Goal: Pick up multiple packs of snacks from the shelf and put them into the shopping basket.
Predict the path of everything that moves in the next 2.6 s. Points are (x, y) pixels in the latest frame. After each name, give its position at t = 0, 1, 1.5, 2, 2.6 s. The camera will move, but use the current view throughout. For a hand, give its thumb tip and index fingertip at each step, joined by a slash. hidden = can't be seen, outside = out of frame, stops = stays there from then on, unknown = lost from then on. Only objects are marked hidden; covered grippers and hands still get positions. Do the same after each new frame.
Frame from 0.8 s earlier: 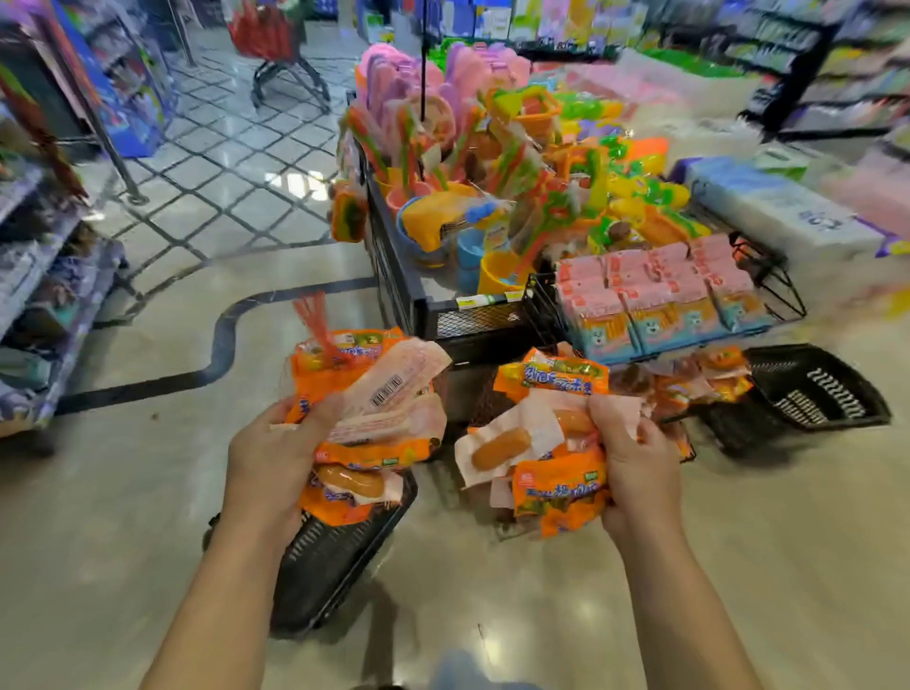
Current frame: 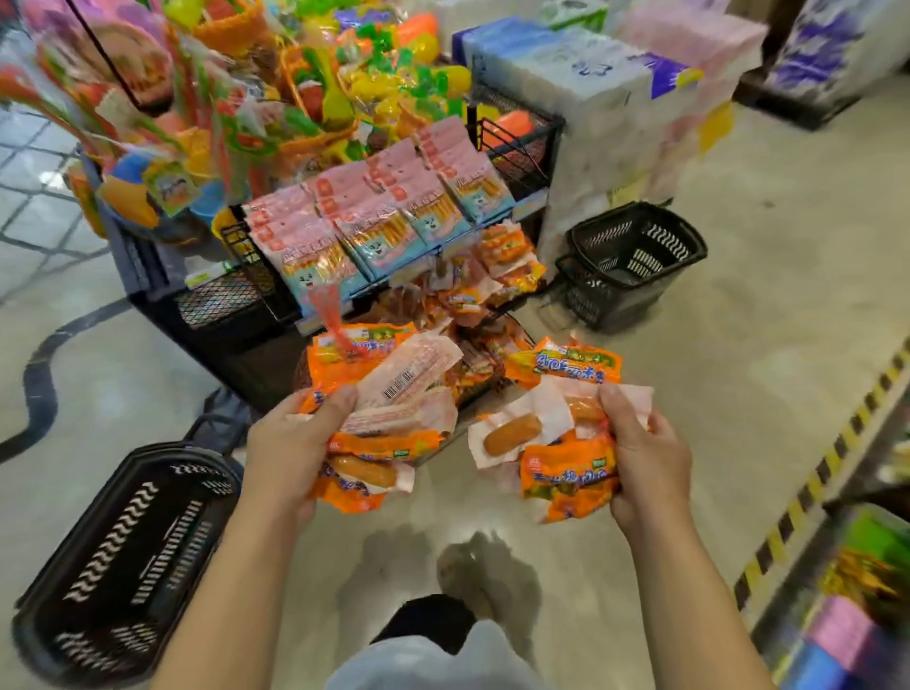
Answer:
net bag of orange sausage snack packs: (381, 413) (449, 410) (427, 429) (403, 390) (403, 389)
net bag of orange sausage snack packs: (557, 427) (518, 392) (479, 405) (444, 366) (437, 372)
left hand: (352, 389)/(350, 388) (438, 400)/(429, 403) (415, 427)/(410, 426) (392, 382)/(380, 381) (394, 389)/(379, 382)
right hand: (598, 388)/(602, 398) (522, 364)/(528, 370) (482, 382)/(484, 383) (446, 345)/(451, 349) (438, 355)/(451, 341)

